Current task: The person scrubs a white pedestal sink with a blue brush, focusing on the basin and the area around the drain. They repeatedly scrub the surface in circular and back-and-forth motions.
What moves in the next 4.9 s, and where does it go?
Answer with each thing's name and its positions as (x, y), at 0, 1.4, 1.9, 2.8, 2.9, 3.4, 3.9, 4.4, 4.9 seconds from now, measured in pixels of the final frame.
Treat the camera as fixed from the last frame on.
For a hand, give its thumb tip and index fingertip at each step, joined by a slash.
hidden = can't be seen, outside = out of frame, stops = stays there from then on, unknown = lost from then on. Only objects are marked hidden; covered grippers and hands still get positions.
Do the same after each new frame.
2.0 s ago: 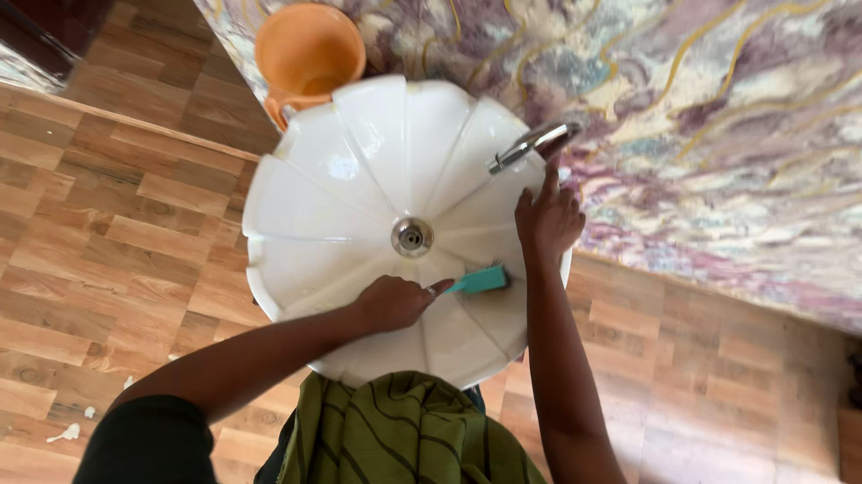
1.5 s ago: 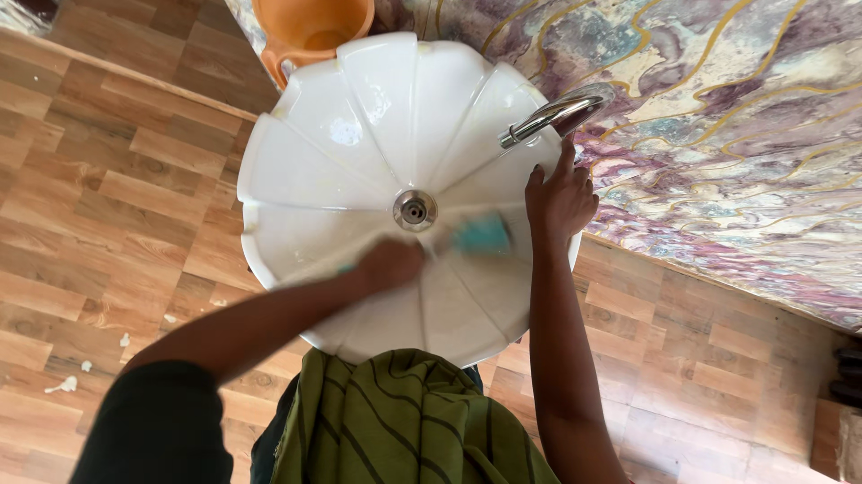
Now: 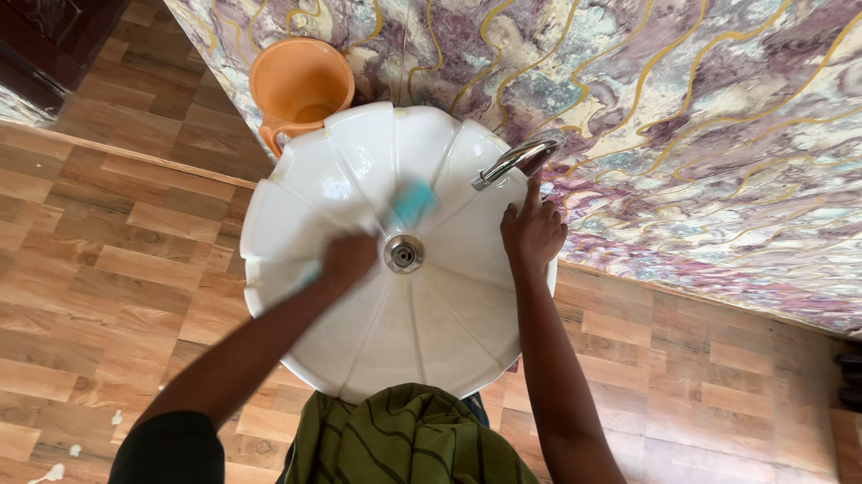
turquoise scrub brush: (399, 219) (401, 215) (410, 255) (430, 276) (450, 300) (452, 306) (420, 272) (411, 253) (401, 218)
left hand: (373, 241)/(362, 251) (381, 252)/(374, 256) (379, 279)/(384, 268) (393, 290)/(389, 291) (404, 312)/(400, 313) (392, 308)/(404, 300) (383, 283)/(375, 286) (387, 281)/(383, 282) (372, 243)/(366, 247)

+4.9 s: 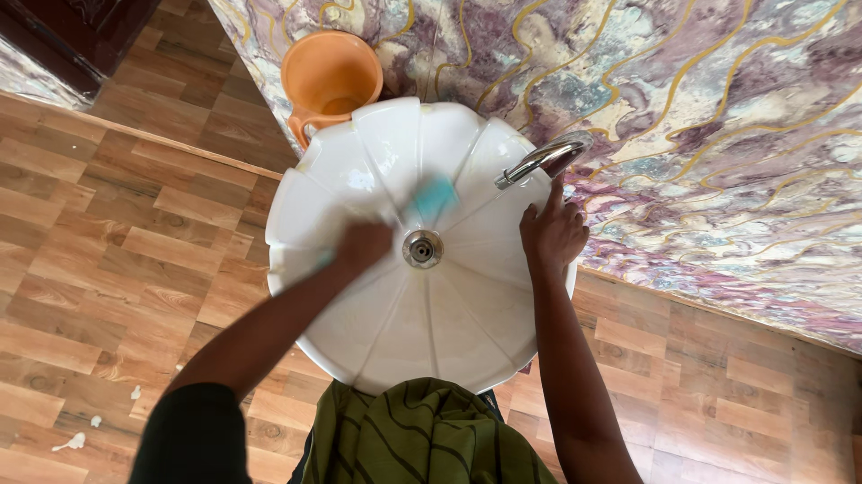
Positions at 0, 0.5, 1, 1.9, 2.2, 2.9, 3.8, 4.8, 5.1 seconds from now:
turquoise scrub brush: (419, 211) (407, 190) (393, 176) (457, 286) (392, 167) (423, 257) (405, 173) (400, 166) (458, 286)
left hand: (390, 235)/(384, 239) (388, 231)/(380, 237) (368, 211)/(364, 209) (415, 295)/(417, 292) (374, 203)/(365, 211) (396, 273)/(386, 274) (378, 211)/(376, 214) (379, 198)/(379, 179) (414, 299)/(405, 299)

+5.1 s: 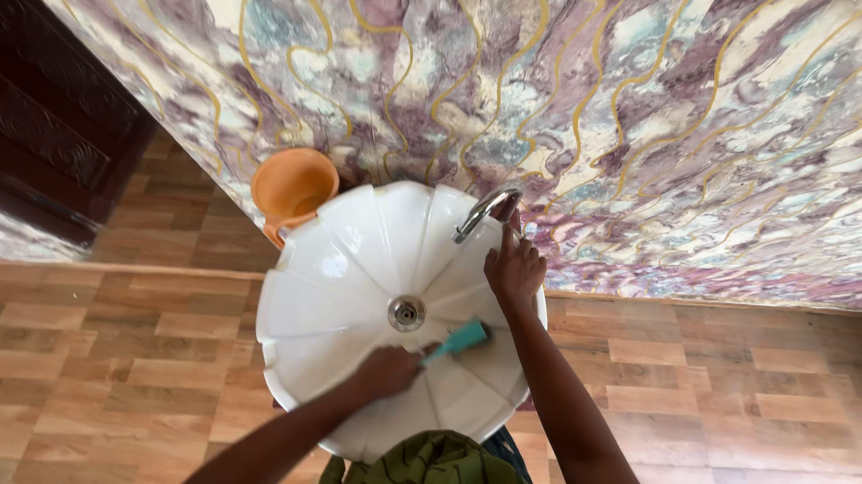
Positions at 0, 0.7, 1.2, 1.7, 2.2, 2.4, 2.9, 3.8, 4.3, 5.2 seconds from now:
turquoise scrub brush: (448, 346) (357, 247) (348, 245) (361, 257) (355, 261) (348, 246) (360, 259) (424, 320) (404, 282) (435, 323)
left hand: (409, 368)/(400, 370) (338, 290)/(337, 291) (335, 292)/(338, 285) (346, 295)/(354, 275) (354, 307)/(363, 284) (329, 289)/(336, 264) (356, 301)/(348, 289) (403, 347)/(401, 339) (400, 321)/(401, 296) (374, 326)/(376, 303)
right hand: (496, 255)/(511, 225) (497, 265)/(513, 231) (498, 267)/(514, 231) (503, 267)/(518, 234) (504, 266)/(518, 235) (504, 267)/(518, 236) (505, 266)/(519, 237) (505, 264)/(519, 234) (447, 336)/(454, 305) (438, 337)/(433, 322)

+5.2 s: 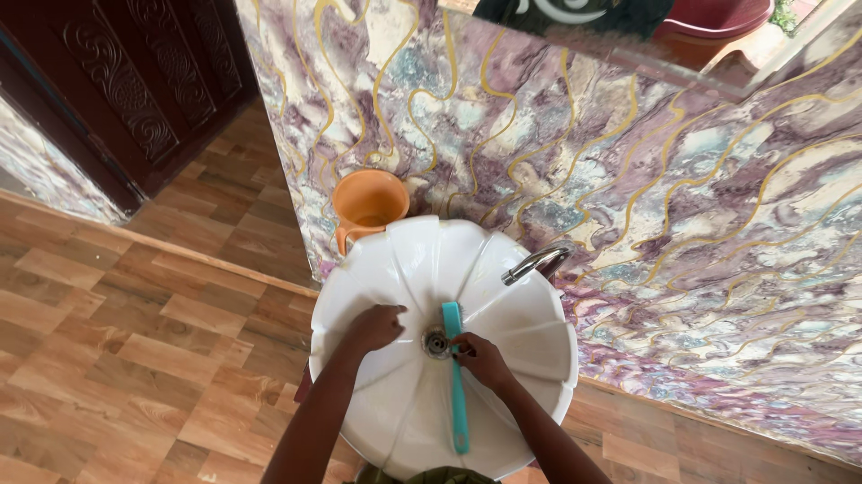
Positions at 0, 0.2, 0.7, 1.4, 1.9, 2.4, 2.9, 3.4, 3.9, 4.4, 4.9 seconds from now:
turquoise scrub brush: (455, 344) (462, 331) (440, 345) (428, 352) (440, 318) (446, 308) (476, 301) (490, 287) (489, 287) (494, 294) (461, 314)
left hand: (402, 330)/(408, 311) (392, 309)/(394, 296) (345, 277)/(336, 262) (354, 283)/(342, 266) (354, 284)/(344, 271) (352, 286)/(344, 277) (357, 286)/(347, 280) stops
right hand: (455, 357)/(453, 342) (462, 348)/(464, 332) (459, 358)/(456, 332) (445, 361)/(434, 362) (458, 335)/(450, 336) (458, 331)/(452, 331) (478, 322)/(475, 320) (484, 320)/(482, 316) (482, 320)/(481, 316) (485, 324)/(480, 319) (468, 336)/(466, 336)

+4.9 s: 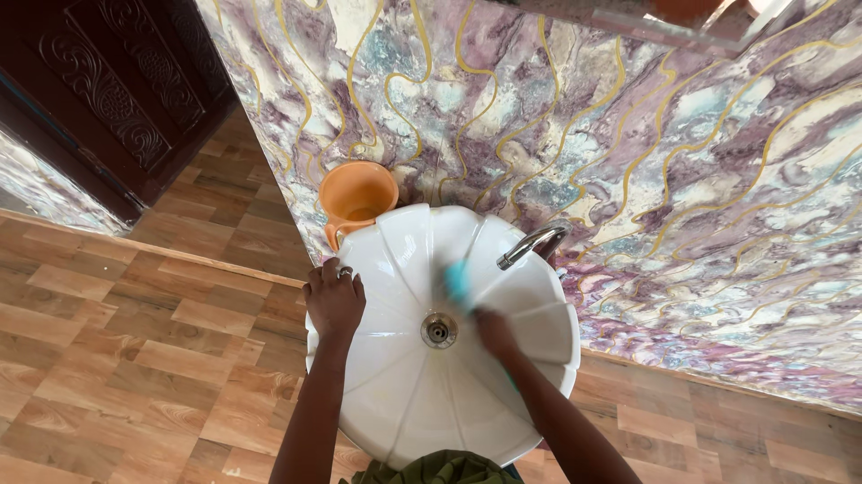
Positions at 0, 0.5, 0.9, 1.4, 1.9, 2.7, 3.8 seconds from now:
turquoise scrub brush: (463, 298) (441, 312) (469, 292) (462, 291) (471, 286) (431, 313) (415, 318)
right hand: (472, 320)/(469, 320) (464, 328)/(462, 327) (479, 315)/(480, 312) (479, 313)/(477, 312) (480, 311)/(481, 307) (454, 334)/(456, 320) (457, 342)/(424, 317)

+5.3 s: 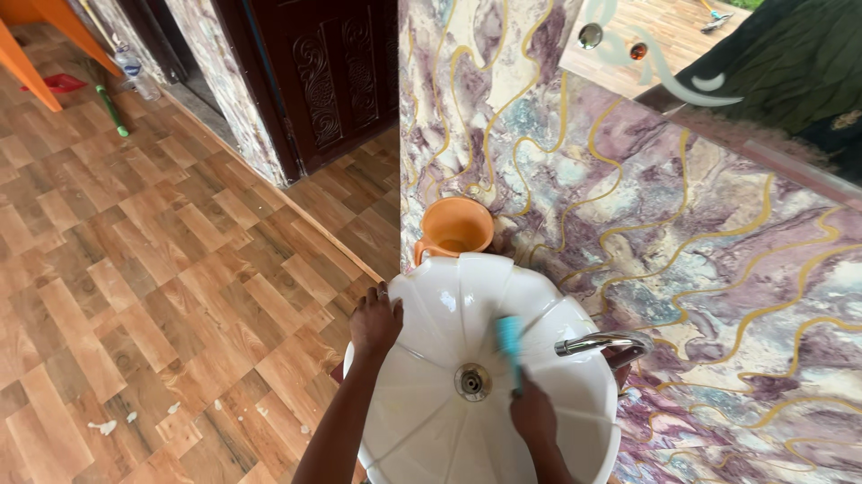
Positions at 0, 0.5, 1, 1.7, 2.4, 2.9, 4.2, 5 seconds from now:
turquoise scrub brush: (513, 354) (529, 342) (533, 336) (508, 350) (455, 357) (430, 300) (466, 280) (423, 391)
left hand: (400, 300)/(382, 283) (404, 300)/(383, 282) (397, 301)/(394, 275) (395, 305)/(392, 275) (392, 303)/(379, 278) (390, 302)/(376, 279) (388, 302)/(376, 279) (381, 282)/(381, 274)
right hand: (516, 393)/(522, 366) (519, 386)/(531, 348) (527, 382)/(541, 354) (505, 392)/(516, 359) (478, 410)/(474, 369) (448, 346)/(441, 315) (479, 322)/(477, 296) (456, 439)/(444, 406)

